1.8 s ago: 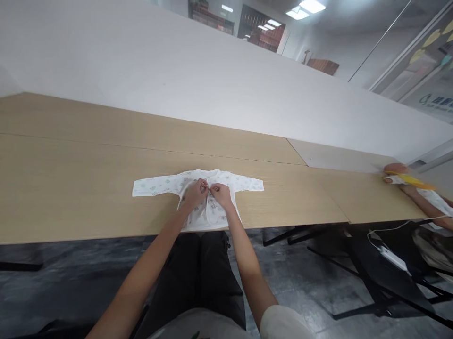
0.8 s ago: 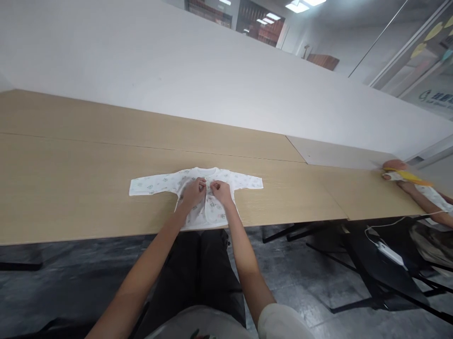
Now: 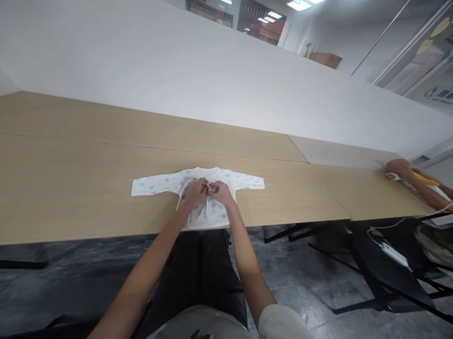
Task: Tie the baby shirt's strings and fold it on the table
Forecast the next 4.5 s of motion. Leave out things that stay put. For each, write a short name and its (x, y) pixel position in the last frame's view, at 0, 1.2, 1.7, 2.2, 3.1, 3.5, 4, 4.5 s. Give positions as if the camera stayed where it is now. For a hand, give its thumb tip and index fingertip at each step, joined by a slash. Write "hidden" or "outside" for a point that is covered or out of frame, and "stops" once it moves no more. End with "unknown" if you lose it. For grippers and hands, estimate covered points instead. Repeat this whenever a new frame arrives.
left hand: (206, 187)/(208, 184) (207, 188)/(208, 184) (206, 186)/(208, 184) (207, 185)/(208, 186) (206, 187)/(208, 186) (202, 191)/(206, 187) (208, 198)/(207, 199) (209, 199)/(210, 200)
right hand: (208, 192)/(207, 187) (213, 187)/(210, 189) (213, 186)/(209, 190) (210, 187)/(208, 188) (213, 186)/(210, 190) (209, 191)/(209, 193) (212, 199)/(210, 200) (214, 199)/(210, 195)

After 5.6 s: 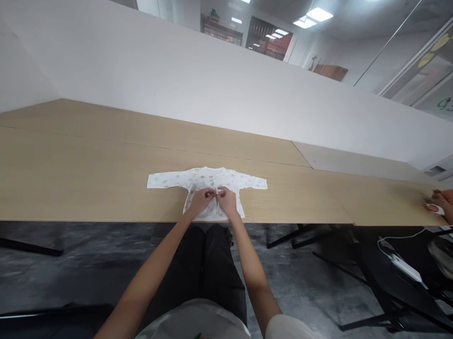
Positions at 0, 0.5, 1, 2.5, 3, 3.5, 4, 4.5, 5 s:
white patterned baby shirt: (213, 190) (213, 191) (213, 190) (213, 191) (213, 191) (212, 192) (212, 193) (213, 193) (215, 145)
left hand: (215, 194)/(216, 195) (214, 194)/(216, 194) (214, 193)/(215, 194) (212, 194)/(212, 196) (211, 195)/(213, 192) (208, 202)/(211, 196) (205, 195)/(208, 192) (189, 176)/(187, 175) (179, 128)/(174, 126)
right hand: (218, 195)/(216, 189) (218, 196)/(215, 190) (218, 197)/(215, 191) (216, 196)/(216, 195) (218, 195)/(215, 195) (218, 197)/(212, 196) (226, 185)/(222, 182) (240, 177)/(240, 179) (255, 139)/(258, 144)

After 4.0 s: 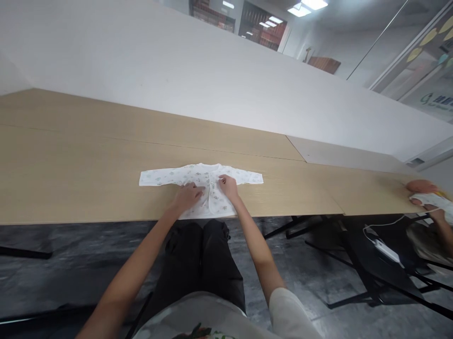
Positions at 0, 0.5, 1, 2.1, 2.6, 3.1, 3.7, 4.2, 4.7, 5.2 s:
white patterned baby shirt: (208, 188) (208, 189) (210, 140) (207, 191) (209, 186) stops
left hand: (201, 191)/(204, 188) (183, 172)/(181, 171) (170, 122)/(164, 119) (156, 209)/(159, 203) (178, 197)/(181, 190) (178, 198)/(180, 190) (178, 198)/(180, 190) (179, 198)/(180, 191) (144, 190)/(133, 188) (172, 181)/(162, 174)
right hand: (222, 180)/(218, 177) (235, 172)/(235, 174) (251, 133)/(253, 138) (270, 203)/(262, 197) (266, 193)/(268, 187) (235, 178)/(231, 170) (200, 193)/(204, 189) (233, 195)/(229, 192) (231, 195)/(229, 191) (232, 191)/(228, 189)

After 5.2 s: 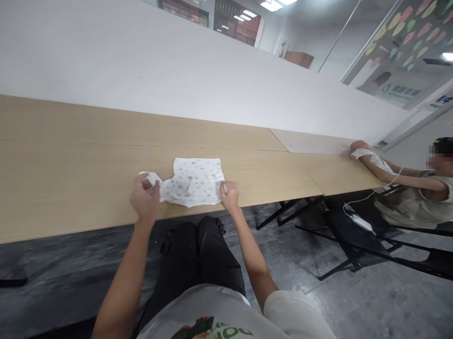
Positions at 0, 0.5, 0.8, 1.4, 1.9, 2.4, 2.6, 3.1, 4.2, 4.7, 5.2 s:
white patterned baby shirt: (196, 183) (198, 182) (199, 182) (198, 182) (199, 189) (200, 193) (199, 188) (198, 187) stops
left hand: (158, 181)/(147, 175) (189, 196)/(186, 185) (177, 200)/(185, 194) (175, 199)/(179, 192) (182, 219)/(180, 206) (172, 199)/(169, 191) (179, 180)/(169, 172) (173, 182)/(169, 174) (174, 187)/(171, 179) (172, 182)/(170, 176) (179, 176)/(178, 175)
right hand: (221, 185)/(217, 184) (205, 180)/(202, 179) (211, 186)/(212, 176) (216, 189)/(214, 188) (223, 211)/(222, 202) (230, 191)/(230, 188) (222, 176)/(225, 172) (222, 178)/(221, 173) (223, 179)/(220, 177) (222, 176)/(221, 173) (214, 174)/(212, 174)

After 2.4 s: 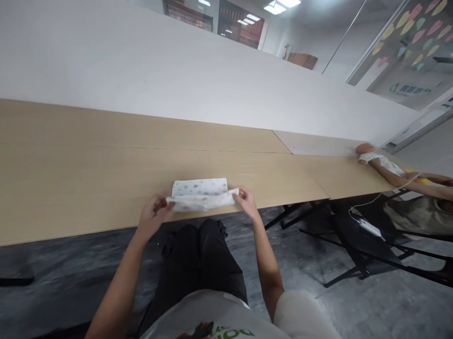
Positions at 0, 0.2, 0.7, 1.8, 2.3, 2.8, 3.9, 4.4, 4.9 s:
left hand: (174, 202)/(171, 194) (181, 183)/(172, 175) (175, 184)/(171, 177) (176, 189)/(173, 182) (174, 185)/(172, 179) (181, 179)/(181, 178) (175, 164)/(173, 159) (151, 180)/(145, 179) (145, 177)/(139, 172)
right hand: (232, 194)/(232, 191) (225, 179)/(227, 175) (224, 181)/(224, 175) (225, 182)/(223, 179) (225, 179)/(223, 175) (216, 177)/(214, 176) (219, 159)/(220, 160) (224, 171)/(225, 169) (233, 170)/(234, 172)

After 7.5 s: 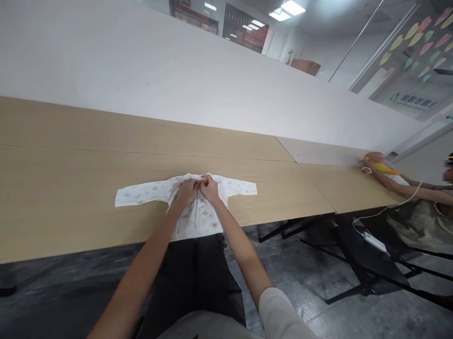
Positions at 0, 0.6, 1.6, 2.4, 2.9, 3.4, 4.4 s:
left hand: (197, 183)/(200, 184) (196, 184)/(197, 184) (198, 196)/(196, 195) (196, 195)/(200, 194) (198, 196)/(200, 194) (196, 194)/(196, 192) (197, 208)/(198, 208)
right hand: (203, 183)/(200, 177) (206, 184)/(204, 181) (202, 196)/(200, 196) (203, 195)/(200, 194) (203, 195)/(200, 197) (209, 193)/(208, 189) (203, 208)/(200, 211)

